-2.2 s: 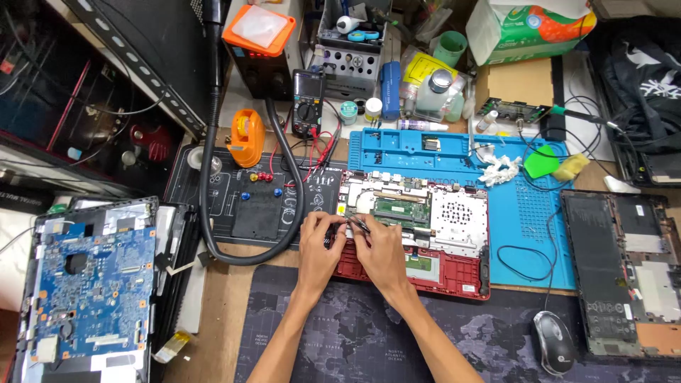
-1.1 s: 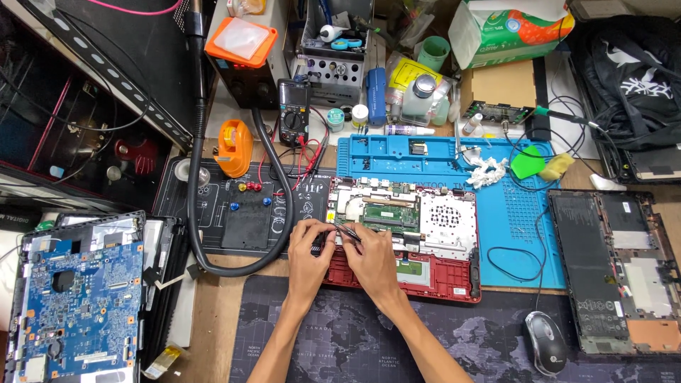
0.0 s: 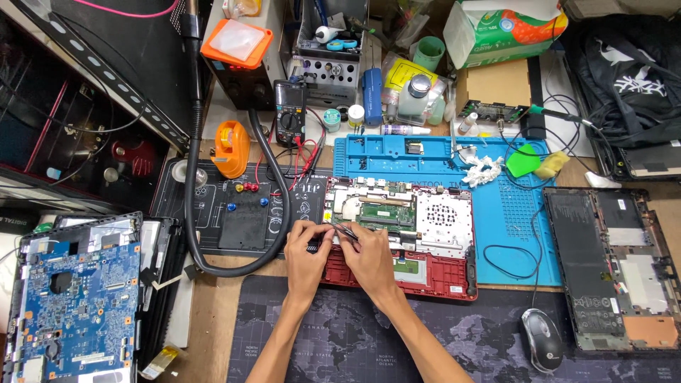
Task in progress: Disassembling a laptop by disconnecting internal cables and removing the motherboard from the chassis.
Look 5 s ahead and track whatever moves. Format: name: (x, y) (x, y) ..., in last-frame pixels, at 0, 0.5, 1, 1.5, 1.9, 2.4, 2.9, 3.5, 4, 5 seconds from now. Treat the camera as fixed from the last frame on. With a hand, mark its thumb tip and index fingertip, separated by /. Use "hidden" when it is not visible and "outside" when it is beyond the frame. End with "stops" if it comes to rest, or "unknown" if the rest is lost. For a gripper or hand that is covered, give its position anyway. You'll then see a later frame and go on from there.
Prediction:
metal tweezers: (345, 232) (345, 231) (345, 231) (345, 231) (345, 232) (344, 232) (354, 220) (400, 234) (458, 224) (458, 241)
left hand: (332, 232)/(332, 230) (332, 230)/(331, 230) (333, 230)/(333, 230) (333, 230)/(332, 231) (334, 230)/(331, 232) (321, 234)/(330, 232) (319, 235)/(328, 224) (319, 233)/(327, 224) (326, 233)/(332, 226) (368, 249)/(371, 245)
right hand: (339, 238)/(335, 233) (339, 238)/(334, 233) (340, 236)/(335, 231) (341, 237)/(335, 231) (341, 238)/(336, 232) (339, 236)/(336, 233) (357, 227)/(347, 218) (387, 233)/(377, 220) (440, 229)/(439, 228) (439, 235)/(439, 234)

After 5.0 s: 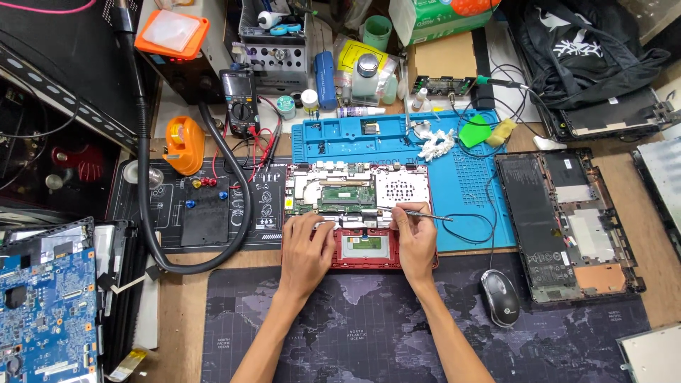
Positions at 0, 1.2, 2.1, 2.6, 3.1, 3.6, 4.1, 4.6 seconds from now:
metal tweezers: (415, 214) (413, 214) (385, 216) (403, 217) (375, 226) (365, 221) (388, 214) (408, 217)
left hand: (330, 230)/(333, 226) (331, 213)/(337, 213) (331, 226)/(336, 209) stops
right hand: (397, 209)/(397, 209) (396, 208)/(395, 208) (382, 220)/(372, 190) (413, 218)/(399, 192) (373, 233)/(370, 222) (370, 224)/(365, 220) (389, 220)/(382, 214) (409, 223)/(404, 217)

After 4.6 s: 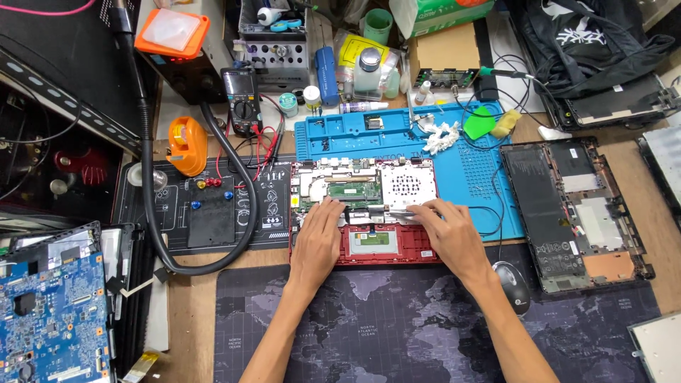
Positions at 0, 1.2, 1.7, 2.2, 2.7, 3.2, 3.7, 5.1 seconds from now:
metal tweezers: (415, 212) (402, 202) (397, 210) (388, 214) (346, 185) (320, 172) (320, 173) (341, 174)
left hand: (334, 224)/(344, 206) (334, 225)/(344, 204) (334, 226)/(344, 208) (317, 213)/(331, 204) (294, 171)/(298, 162) (295, 174)/(298, 165) (297, 175)/(299, 165) (294, 166)/(297, 156)
right hand: (416, 218)/(411, 212) (406, 212)/(400, 197) (394, 215)/(388, 199) (385, 221)/(380, 207) (347, 193)/(343, 184) (335, 180)/(329, 175) (331, 180)/(325, 174) (345, 177)/(341, 171)

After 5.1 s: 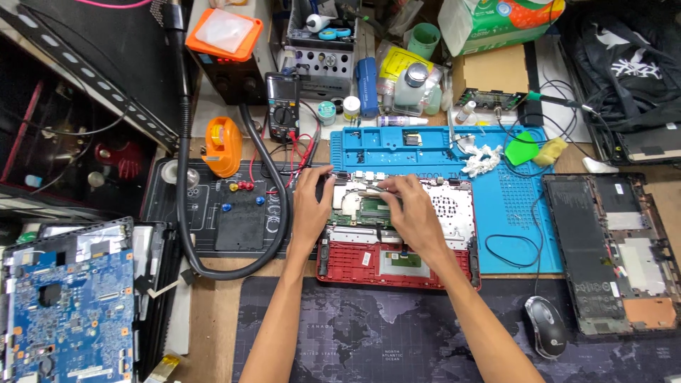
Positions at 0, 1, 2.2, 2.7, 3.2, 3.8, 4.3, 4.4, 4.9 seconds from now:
metal tweezers: (380, 190) (447, 199) (437, 206) (434, 208) (433, 202) (456, 205) (453, 197) (453, 200) (432, 201)
right hand: (384, 195)/(380, 188) (449, 206)/(446, 200) (445, 209)/(437, 205) (438, 209)/(430, 206) (436, 204)/(430, 201) (450, 208)/(444, 204) (458, 202)/(452, 198) (450, 204)/(444, 200) (440, 206)/(434, 203)

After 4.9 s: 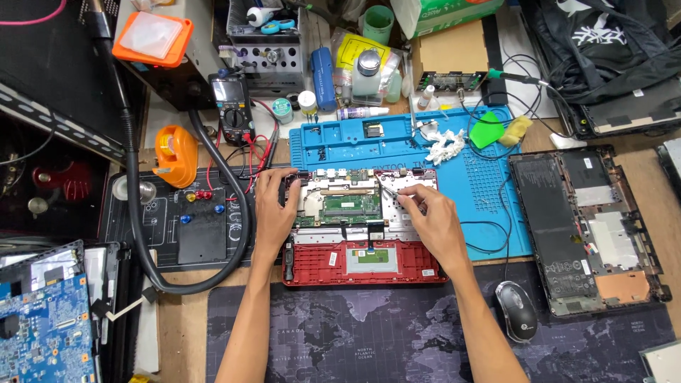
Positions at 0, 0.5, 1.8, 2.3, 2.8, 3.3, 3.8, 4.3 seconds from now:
metal tweezers: (394, 194) (411, 182) (314, 85) (284, 61) (281, 65) (285, 58) hidden hidden
red laptop chassis with green motherboard: (365, 226) (364, 227) (345, 229) stops
left hand: (297, 181)/(298, 171) (288, 180)/(292, 171) (276, 178)/(284, 173) (266, 177)/(279, 172) stops
right hand: (401, 198)/(397, 195) (418, 188)/(405, 184) (303, 91)/(306, 88) (287, 60)/(287, 59) (280, 64)/(277, 62) (283, 63)/(286, 55) (264, 113)/(231, 102) (242, 105)/(207, 69)

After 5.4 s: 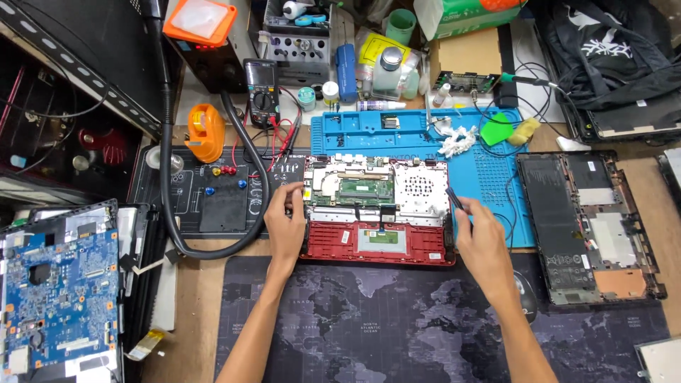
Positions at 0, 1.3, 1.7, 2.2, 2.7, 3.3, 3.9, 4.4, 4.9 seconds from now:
black screwdriver with blue cap: (456, 202) (454, 165) (341, 156) (310, 151) (300, 153) stops
left hand: (296, 192)/(304, 185) (295, 197)/(306, 179) (293, 202)/(301, 176) (293, 201)/(297, 172) (292, 200)/(297, 172) (293, 199)/(297, 174) (296, 192)/(297, 177) stops
right hand: (459, 213)/(456, 200) (437, 171)/(456, 154) (336, 160)/(354, 137) (312, 153)/(316, 131) (288, 153)/(299, 137) (288, 149)/(289, 137) (292, 152)/(296, 140) (291, 156)/(299, 139) (292, 161)/(297, 139)

